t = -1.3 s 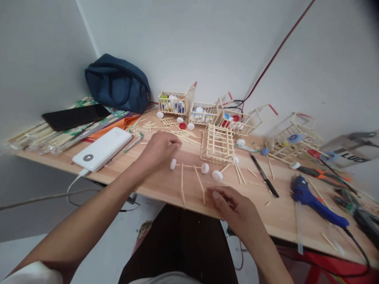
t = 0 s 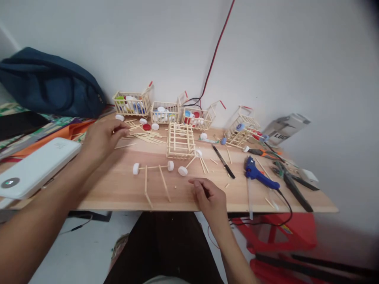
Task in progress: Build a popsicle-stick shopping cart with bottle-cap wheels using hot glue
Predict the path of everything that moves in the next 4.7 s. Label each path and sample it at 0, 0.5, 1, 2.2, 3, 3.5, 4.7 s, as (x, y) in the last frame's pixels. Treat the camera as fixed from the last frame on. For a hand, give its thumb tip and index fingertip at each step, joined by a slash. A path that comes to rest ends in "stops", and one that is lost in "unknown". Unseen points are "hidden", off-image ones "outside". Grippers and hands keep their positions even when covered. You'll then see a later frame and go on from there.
short wooden stick: (128, 128) (167, 179) (167, 186) (151, 174) (152, 174) (152, 174) (193, 216)
left hand: (127, 130)/(129, 133) (160, 183)/(163, 183) (161, 189)/(163, 191) (139, 177)/(143, 178) (142, 177)/(145, 179) (141, 176)/(144, 180) (193, 219)/(192, 223)
right hand: (196, 182)/(190, 182) (192, 183)/(187, 177) (176, 188)/(174, 184) (165, 172)/(162, 172) (165, 172)/(162, 172) (165, 172)/(162, 173) (272, 190)/(269, 183)

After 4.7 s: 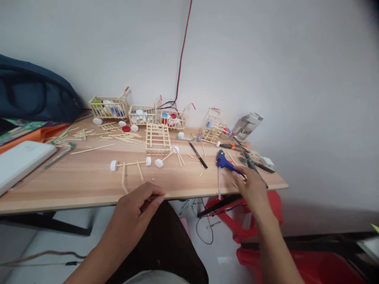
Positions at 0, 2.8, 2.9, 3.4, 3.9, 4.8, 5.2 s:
short wooden stick: (163, 196) (181, 191) (181, 192) (184, 196) (185, 197) (185, 198) (190, 198)
black cutting pliers: (251, 164) (197, 222) (196, 222) (197, 223) (198, 222) (198, 222) (202, 223)
left hand: (162, 197)/(162, 202) (182, 191)/(179, 194) (183, 192)/(181, 195) (186, 197)/(185, 197) (188, 199)/(186, 199) (188, 201)/(187, 201) (190, 203)/(191, 201)
right hand: (233, 173)/(233, 169) (201, 226)/(184, 217) (201, 225)/(184, 217) (201, 224)/(186, 221) (199, 226)/(187, 226) (199, 226)/(190, 237) (201, 229)/(193, 243)

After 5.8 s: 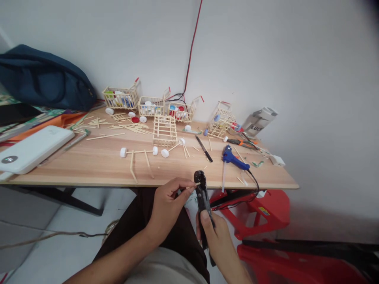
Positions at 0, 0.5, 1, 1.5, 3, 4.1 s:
short wooden stick: (194, 185) (199, 188) (175, 173) (127, 157) (137, 154) (118, 162)
black cutting pliers: (203, 207) (208, 209) (276, 172) hidden (232, 157) (232, 157)
left hand: (194, 189)/(196, 188) (197, 191)/(200, 190) (169, 177)/(173, 175) (121, 161)/(118, 159) (131, 156)/(135, 156) (115, 162)/(112, 165)
right hand: (202, 211)/(200, 231) (205, 214)/(203, 238) (268, 175)/(273, 189) unknown

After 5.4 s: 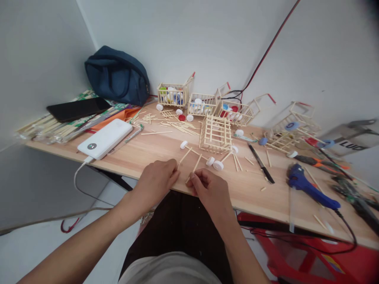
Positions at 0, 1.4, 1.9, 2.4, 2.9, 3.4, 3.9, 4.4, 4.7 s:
stick axle with two white bottle-cap wheels: (197, 154) (194, 151) (187, 150) (196, 158) (202, 155) (222, 159) (220, 151) (209, 147) (204, 149)
bent wooden stick: (181, 162) (174, 168) (172, 148) (181, 160) (185, 155) (203, 163) (204, 170) (201, 166) (195, 167)
bent wooden stick: (194, 170) (191, 167) (181, 157) (190, 173) (194, 169) (219, 173) (221, 173) (216, 164) (212, 165)
short wooden stick: hidden hidden hidden (206, 159) (236, 160) hidden hidden hidden hidden
left hand: (177, 173)/(174, 175) (188, 140)/(186, 149) (169, 146)/(169, 142) (182, 160)/(182, 160) (184, 157)/(186, 159) (203, 169)/(202, 171) (216, 150)/(216, 151) (209, 149)/(209, 155) (208, 149)/(205, 156)
right hand: (192, 173)/(190, 182) (203, 158)/(203, 158) (212, 165)/(212, 166) (217, 165)/(216, 164) (242, 167)/(239, 165) (214, 173)/(212, 184) (220, 168)/(219, 178) (214, 162)/(211, 171) (211, 163)/(209, 172)

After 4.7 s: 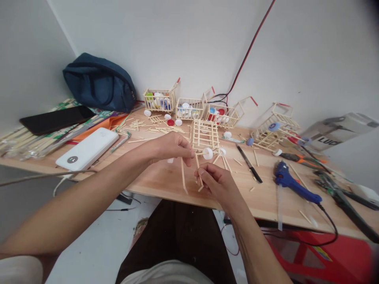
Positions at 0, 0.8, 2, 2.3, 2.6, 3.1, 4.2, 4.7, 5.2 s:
stick axle with two white bottle-cap wheels: (190, 156) (186, 156) (189, 163) (190, 163) (188, 163) (188, 163) (186, 164) (183, 167) (183, 161)
bent wooden stick: (183, 175) (181, 175) (184, 181) (183, 183) (183, 183) (182, 182) (182, 189) (178, 189) (180, 178)
bent wooden stick: (200, 172) (196, 173) (199, 179) (202, 181) (201, 178) (199, 178) (198, 178) (198, 185) (187, 175)
left hand: (195, 156)/(192, 163) (197, 154)/(191, 162) (195, 163)/(194, 172) (195, 163)/(193, 171) (196, 162)/(193, 172) (197, 162)/(192, 172) (191, 164)/(189, 173) (187, 165)/(185, 172) (188, 164)/(187, 167)
right hand: (198, 170)/(198, 178) (196, 183)/(194, 185) (197, 178)/(195, 185) (199, 177)/(199, 187) (199, 177)/(199, 187) (197, 177)/(195, 185) (197, 176)/(193, 184) (197, 174)/(191, 187) (182, 178)/(186, 189)

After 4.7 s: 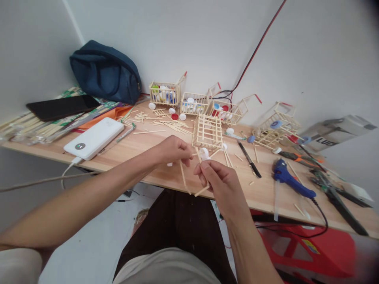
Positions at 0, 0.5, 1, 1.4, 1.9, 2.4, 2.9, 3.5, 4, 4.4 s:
stick axle with two white bottle-cap wheels: (188, 158) (188, 152) (194, 150) (199, 155) (201, 157) (188, 153) (170, 143) (170, 144) (172, 155) (198, 106)
bent wooden stick: (184, 177) (185, 168) (190, 165) (195, 177) (195, 180) (204, 179) (195, 178) (194, 175) (197, 175) (211, 181)
bent wooden stick: (204, 173) (192, 166) (197, 165) (199, 172) (200, 174) (211, 174) (200, 176) (199, 172) (202, 172) (217, 178)
left hand: (192, 156)/(190, 163) (194, 155)/(192, 159) (183, 157)/(185, 162) (182, 159)/(186, 163) (185, 158)/(188, 163) (172, 154)/(177, 158) (158, 141)/(159, 143) (160, 130)/(163, 131) (168, 154)/(169, 155) (191, 111)/(191, 114)
right hand: (203, 163)/(196, 175) (187, 168)/(190, 179) (191, 166)/(193, 176) (192, 167)/(193, 180) (193, 168)/(193, 181) (203, 168)/(200, 184) (193, 169)/(194, 184) (192, 164)/(192, 179) (195, 165)/(196, 180) (213, 171)/(210, 187)

